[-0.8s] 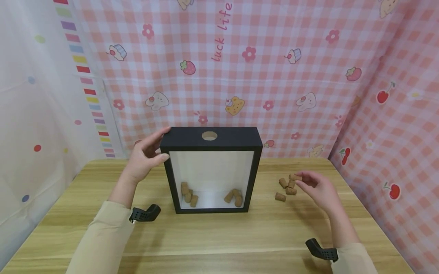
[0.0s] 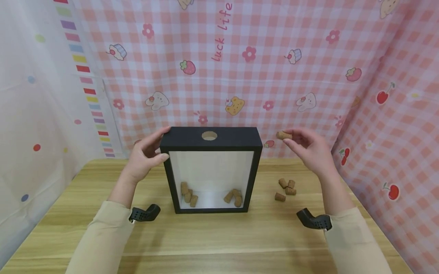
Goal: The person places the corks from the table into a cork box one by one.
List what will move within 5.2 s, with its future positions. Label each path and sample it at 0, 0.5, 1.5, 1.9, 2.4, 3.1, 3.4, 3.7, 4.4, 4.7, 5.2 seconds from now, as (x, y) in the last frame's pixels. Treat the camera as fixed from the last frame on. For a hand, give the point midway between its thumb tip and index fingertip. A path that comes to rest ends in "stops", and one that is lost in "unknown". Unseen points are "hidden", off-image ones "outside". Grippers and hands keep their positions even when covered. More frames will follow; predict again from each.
brown cork: (284, 135) (265, 122) (213, 131) (210, 162) (215, 194) stops
right hand: (281, 137) (263, 124) (211, 130) (208, 128) (230, 126) (267, 144) (275, 157) (279, 166) (279, 181) (278, 187) (277, 190)

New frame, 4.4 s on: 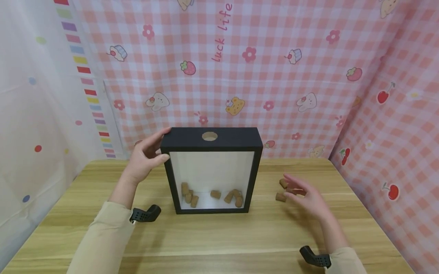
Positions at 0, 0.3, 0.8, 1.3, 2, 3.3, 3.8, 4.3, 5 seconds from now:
brown cork: (281, 197) (281, 197) (281, 195) (279, 198) (278, 201) (287, 157) (284, 132) (255, 130) (217, 131)
right hand: (280, 181) (279, 187) (278, 190) (276, 194) (275, 196) (284, 156) (281, 133) (254, 130) (219, 130)

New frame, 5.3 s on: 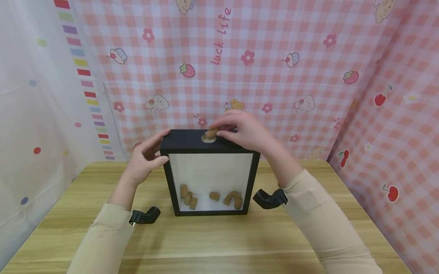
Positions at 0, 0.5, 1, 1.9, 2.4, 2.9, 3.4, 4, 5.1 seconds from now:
brown cork: (211, 133) (207, 204) stops
right hand: (213, 132) (210, 131) (239, 124) (284, 155) (288, 175) (288, 184) (288, 187) stops

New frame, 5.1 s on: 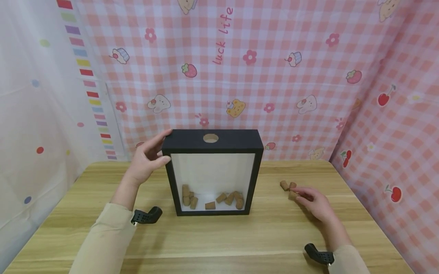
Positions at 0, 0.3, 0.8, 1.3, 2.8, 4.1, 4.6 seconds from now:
brown cork: (293, 196) (293, 188) (286, 165) (280, 137) (213, 134) (202, 197) (202, 197)
right hand: (290, 190) (290, 183) (283, 163) (279, 139) (214, 133) (247, 130) (276, 146)

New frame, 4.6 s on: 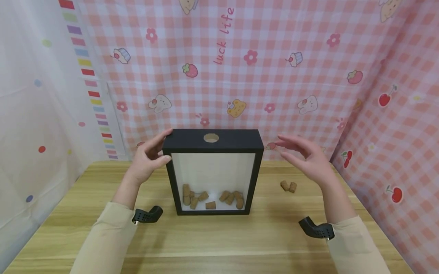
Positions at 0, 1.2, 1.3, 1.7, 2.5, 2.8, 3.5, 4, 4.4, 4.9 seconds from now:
brown cork: (293, 187) (293, 187) (293, 187) (293, 187) (294, 190) (296, 191) (301, 196) (298, 185) (293, 173) (289, 153)
right hand: (276, 146) (288, 173) (288, 174) (288, 179) (289, 185) (291, 187) (296, 191) (294, 181) (290, 170) (287, 152)

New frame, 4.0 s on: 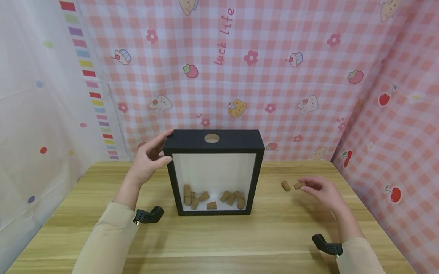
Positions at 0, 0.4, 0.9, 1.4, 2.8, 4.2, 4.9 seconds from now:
brown cork: (299, 185) (294, 173) (289, 153) (277, 132) (214, 133) (212, 196) (212, 196)
right hand: (295, 181) (291, 170) (288, 152) (275, 133) (212, 131) (262, 141) (283, 164)

